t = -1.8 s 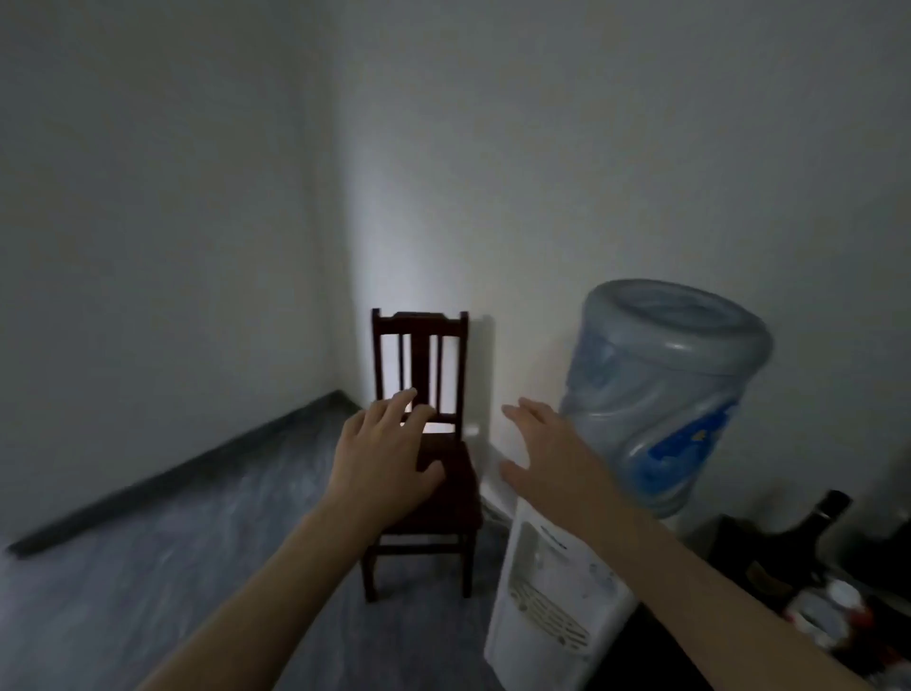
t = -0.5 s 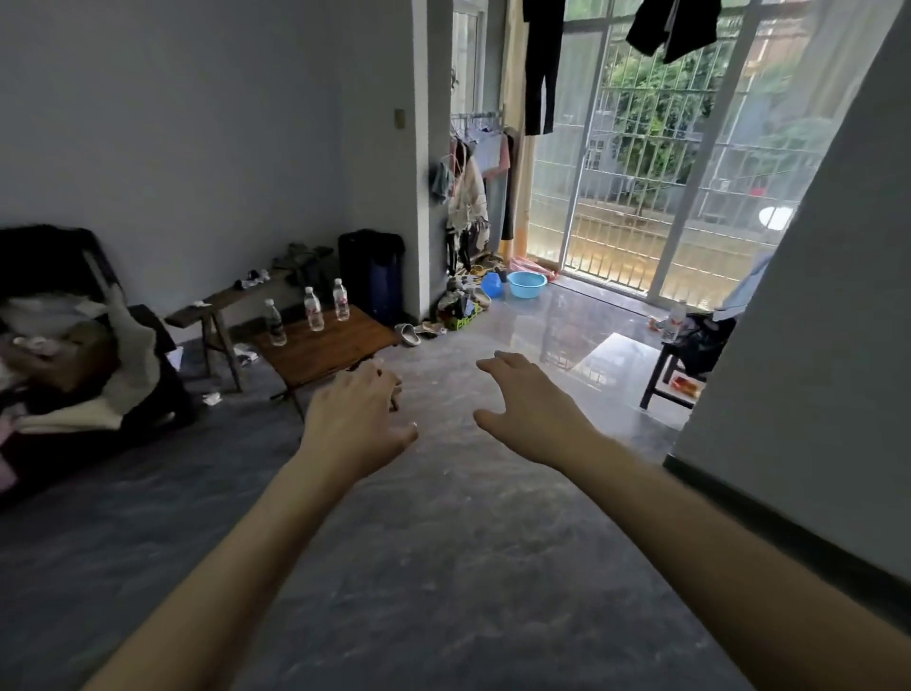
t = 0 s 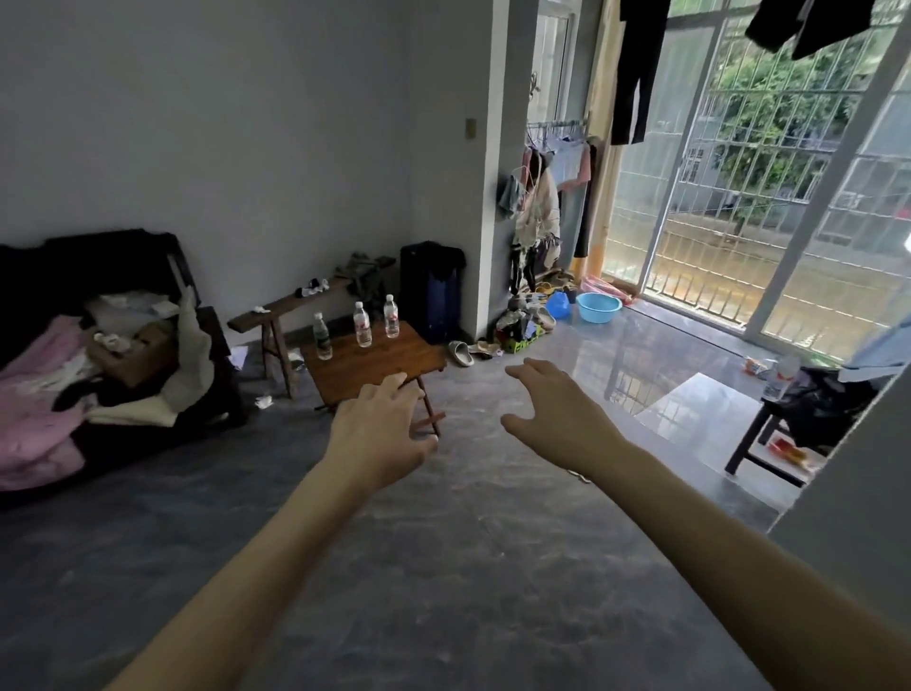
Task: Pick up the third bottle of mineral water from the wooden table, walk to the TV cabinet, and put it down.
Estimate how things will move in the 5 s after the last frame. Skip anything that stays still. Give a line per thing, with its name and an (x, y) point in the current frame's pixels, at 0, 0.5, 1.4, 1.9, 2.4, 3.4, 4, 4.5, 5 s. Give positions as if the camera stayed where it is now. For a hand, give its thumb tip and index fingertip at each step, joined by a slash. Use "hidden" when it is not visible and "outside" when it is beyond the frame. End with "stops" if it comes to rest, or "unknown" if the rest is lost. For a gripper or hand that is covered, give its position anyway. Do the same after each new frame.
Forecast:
clear water bottle with white cap and red-white label: (391, 318) (391, 318) (391, 318) (391, 318) (391, 318) (391, 318) (391, 318) (391, 290) (393, 222)
left hand: (438, 434)/(420, 385) (435, 361)/(416, 331) (430, 269)/(422, 256) (448, 241)/(438, 233) (412, 242)/(401, 237) (389, 274)/(377, 268) (401, 312)/(382, 305) (398, 288)/(387, 280) (399, 223)/(392, 210)
right hand: (502, 414)/(508, 363) (484, 347)/(482, 315) (464, 261)/(464, 246) (476, 238)/(475, 229) (435, 238)/(431, 230) (400, 273)/(395, 273) (403, 318)/(400, 319) (403, 306)/(400, 308) (408, 249)/(398, 256)

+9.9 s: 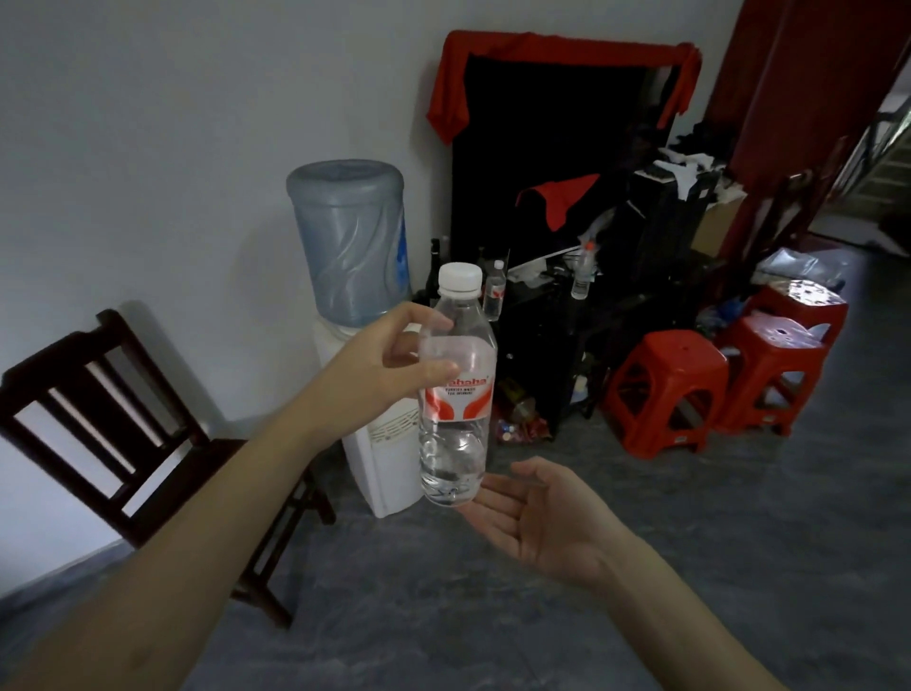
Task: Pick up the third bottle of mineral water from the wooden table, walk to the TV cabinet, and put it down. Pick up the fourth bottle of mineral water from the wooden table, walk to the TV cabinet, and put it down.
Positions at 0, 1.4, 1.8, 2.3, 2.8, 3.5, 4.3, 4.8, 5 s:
clear water bottle with white cap and red-white label: (457, 388) (498, 224) (483, 252) (480, 284) (486, 305) stops
left hand: (460, 363)/(451, 328) (497, 214)/(495, 200) (484, 244)/(478, 235) (487, 283)/(476, 273) (489, 306)/(482, 295) (478, 290)/(466, 275) (468, 282)/(449, 259) (415, 310)/(375, 291) (402, 367)/(351, 358)
right hand: (501, 473)/(460, 485) (516, 266)/(500, 276) (499, 286)/(490, 295) (495, 314)/(490, 317) (498, 318)/(492, 320) (502, 289)/(502, 287) (510, 268)/(504, 253) (435, 295)/(413, 271) (407, 346)/(366, 323)

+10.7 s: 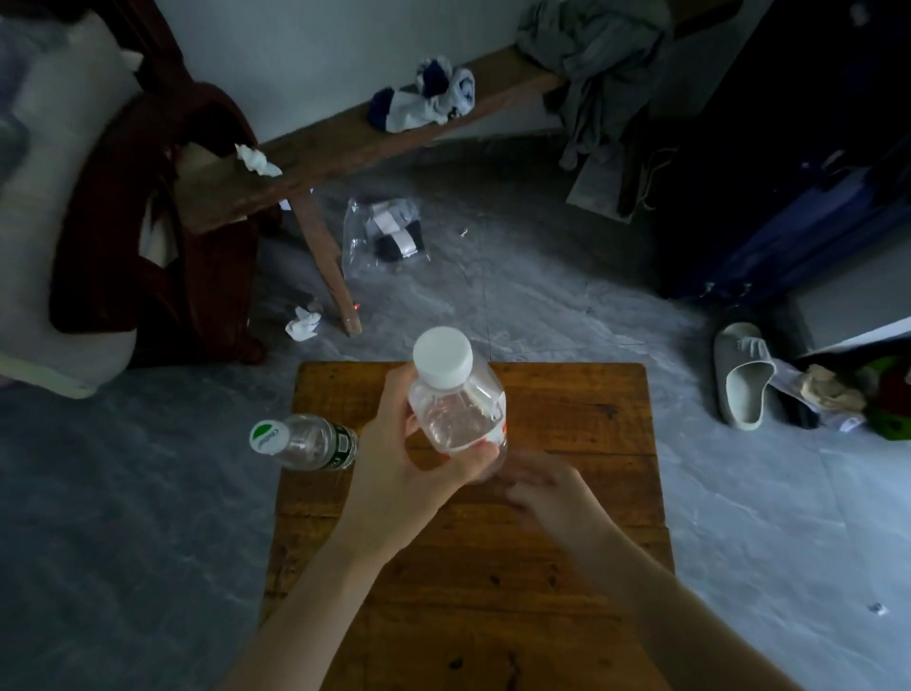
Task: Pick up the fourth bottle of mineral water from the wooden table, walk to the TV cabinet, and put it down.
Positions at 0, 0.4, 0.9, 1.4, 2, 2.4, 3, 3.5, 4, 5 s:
clear water bottle with white cap and red-white label: (457, 399) (579, 510) hidden hidden hidden hidden hidden hidden hidden hidden
left hand: (492, 444)/(451, 362) (683, 633)/(575, 378) unknown
right hand: (512, 495)/(498, 459) (555, 553)/(506, 510) unknown

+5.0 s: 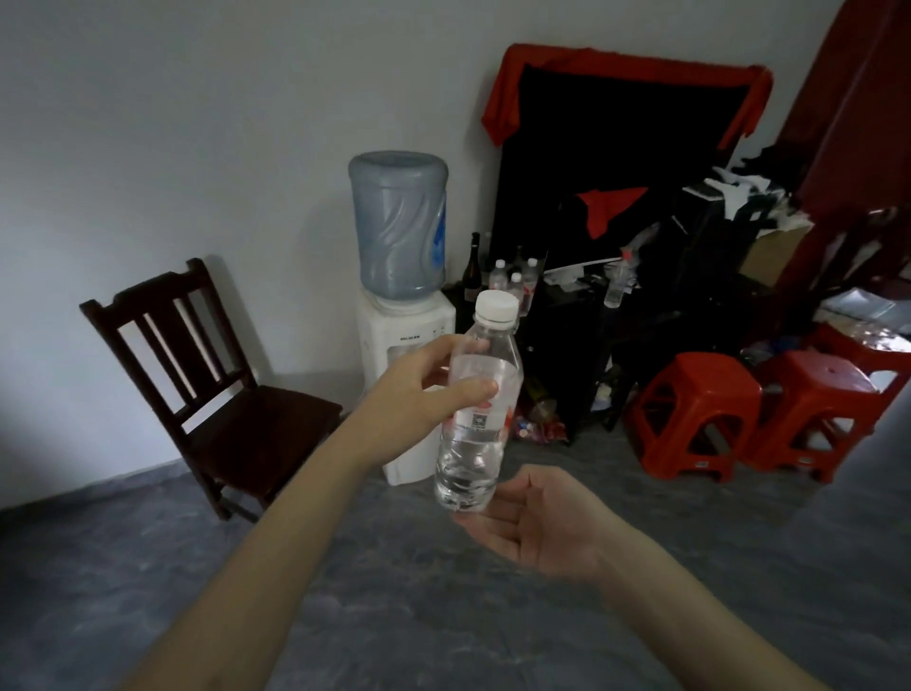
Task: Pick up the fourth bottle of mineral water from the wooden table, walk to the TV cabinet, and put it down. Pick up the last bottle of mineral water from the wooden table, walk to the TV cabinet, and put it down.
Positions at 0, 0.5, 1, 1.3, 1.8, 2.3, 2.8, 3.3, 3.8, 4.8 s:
clear water bottle with white cap and red-white label: (480, 403) (494, 311) (556, 238) (565, 238) (560, 230) (558, 253) (550, 282) (551, 288) (556, 271) hidden
left hand: (493, 383)/(494, 344) (505, 306)/(504, 296) (560, 242)/(557, 234) (569, 242)/(564, 236) (565, 234)/(562, 228) (563, 259)/(556, 254) (557, 290)/(546, 282) (555, 295)/(547, 289) (548, 265)/(539, 253) (413, 302)/(385, 294)
right hand: (496, 500)/(457, 502) (504, 395)/(477, 404) (556, 307)/(533, 314) (565, 297)/(544, 307) (563, 281)/(549, 281) (563, 297)/(555, 295) (556, 315)/(552, 312) (554, 307)/(547, 319) (559, 272)/(558, 278) (410, 295)/(382, 282)

